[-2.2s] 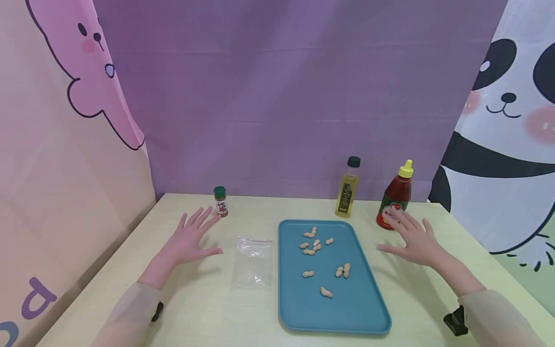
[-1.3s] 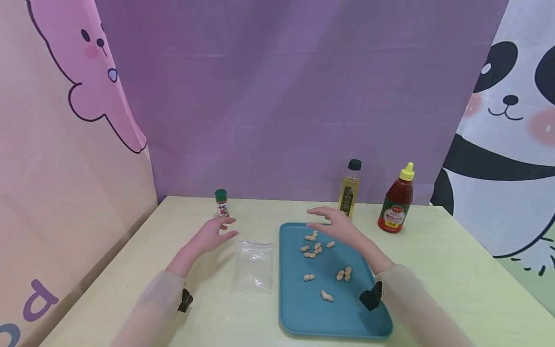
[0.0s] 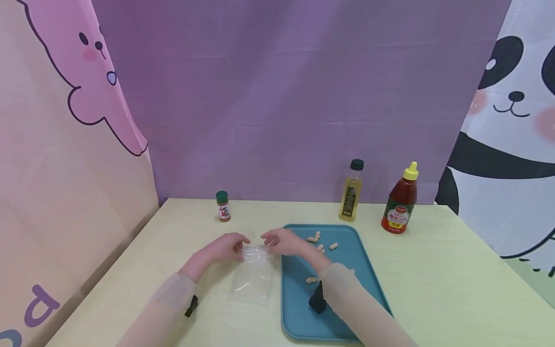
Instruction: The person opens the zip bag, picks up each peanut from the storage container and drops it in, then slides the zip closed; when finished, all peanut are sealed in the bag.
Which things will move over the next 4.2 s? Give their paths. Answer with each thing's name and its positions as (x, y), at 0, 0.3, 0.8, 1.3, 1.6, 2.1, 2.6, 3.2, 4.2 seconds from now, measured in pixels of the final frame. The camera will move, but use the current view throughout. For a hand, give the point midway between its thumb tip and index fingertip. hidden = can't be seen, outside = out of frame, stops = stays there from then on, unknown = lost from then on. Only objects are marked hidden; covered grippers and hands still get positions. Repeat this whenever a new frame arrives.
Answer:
clear plastic zip bag: (252, 274) (248, 272) (248, 258) (253, 256) (254, 253) (257, 247) stops
left hand: (259, 247) (258, 244) (261, 228) (272, 235) (271, 235) (265, 236) (260, 233) (269, 231) (276, 237)
right hand: (276, 242) (274, 245) (275, 240) (275, 240) (277, 237) (287, 235) (282, 235) (275, 234) (276, 234)

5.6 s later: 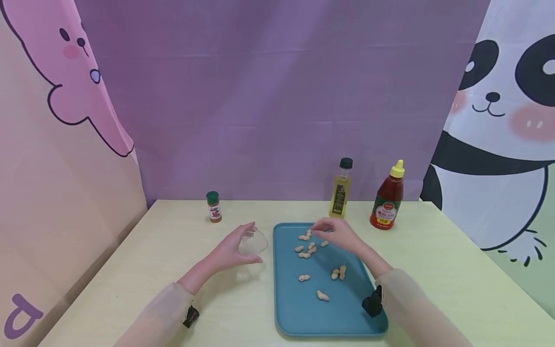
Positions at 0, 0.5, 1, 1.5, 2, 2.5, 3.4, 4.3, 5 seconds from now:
small peanut in shell: (324, 243) (324, 243) (325, 245) (325, 245) (324, 246) (324, 240) (308, 233) (275, 237) (266, 245)
right hand: (321, 229) (330, 232) (333, 237) (334, 241) (334, 244) (333, 239) (318, 231) (285, 236) (276, 241)

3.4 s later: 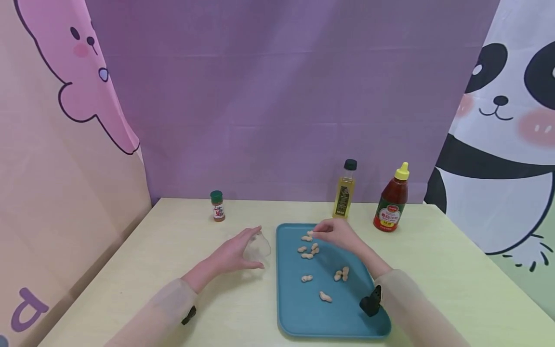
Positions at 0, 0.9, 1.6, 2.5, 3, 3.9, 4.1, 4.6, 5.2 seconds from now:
small peanut in shell: (311, 233) (279, 237) (270, 245) hidden hidden hidden hidden hidden hidden
long peanut in shell: (345, 274) (345, 274) (345, 274) (345, 274) (345, 274) (345, 275) (345, 277) (342, 276) (336, 259)
right hand: (321, 232) (289, 237) (279, 241) (305, 240) (334, 249) (352, 265) (352, 268) (354, 272) (345, 255)

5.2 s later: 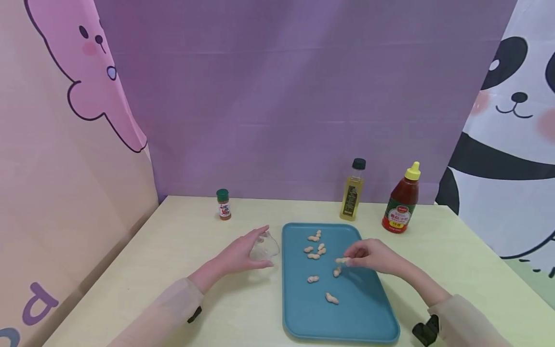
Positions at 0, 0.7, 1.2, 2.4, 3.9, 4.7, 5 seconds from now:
long peanut in shell: (343, 260) (310, 241) (288, 242) hidden hidden hidden hidden
right hand: (352, 257) (322, 240) (299, 241) (287, 244) (343, 260) (346, 270) (347, 271)

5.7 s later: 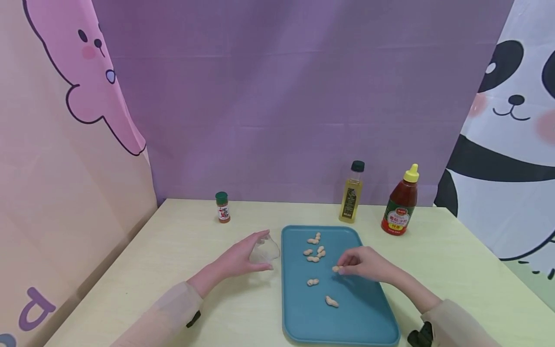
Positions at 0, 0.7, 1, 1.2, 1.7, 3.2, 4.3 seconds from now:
peanut in shell: (336, 269) (308, 251) (291, 250) (282, 250) hidden hidden hidden
right hand: (345, 265) (319, 248) (301, 248) (293, 248) (284, 250) (322, 268) (338, 296)

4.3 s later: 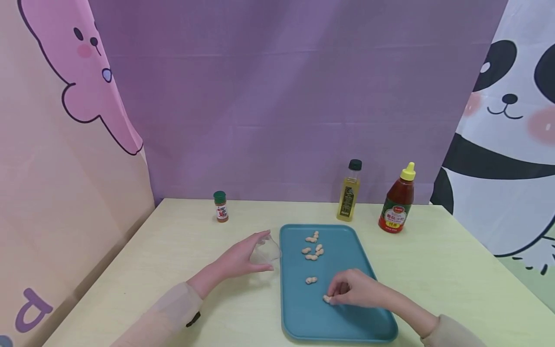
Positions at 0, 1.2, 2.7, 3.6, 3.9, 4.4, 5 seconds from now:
curved peanut in shell: (329, 300) (332, 293) (280, 251) hidden hidden hidden hidden
right hand: (337, 294) (340, 288) (291, 250) (290, 249) (298, 251) (316, 259) (320, 275)

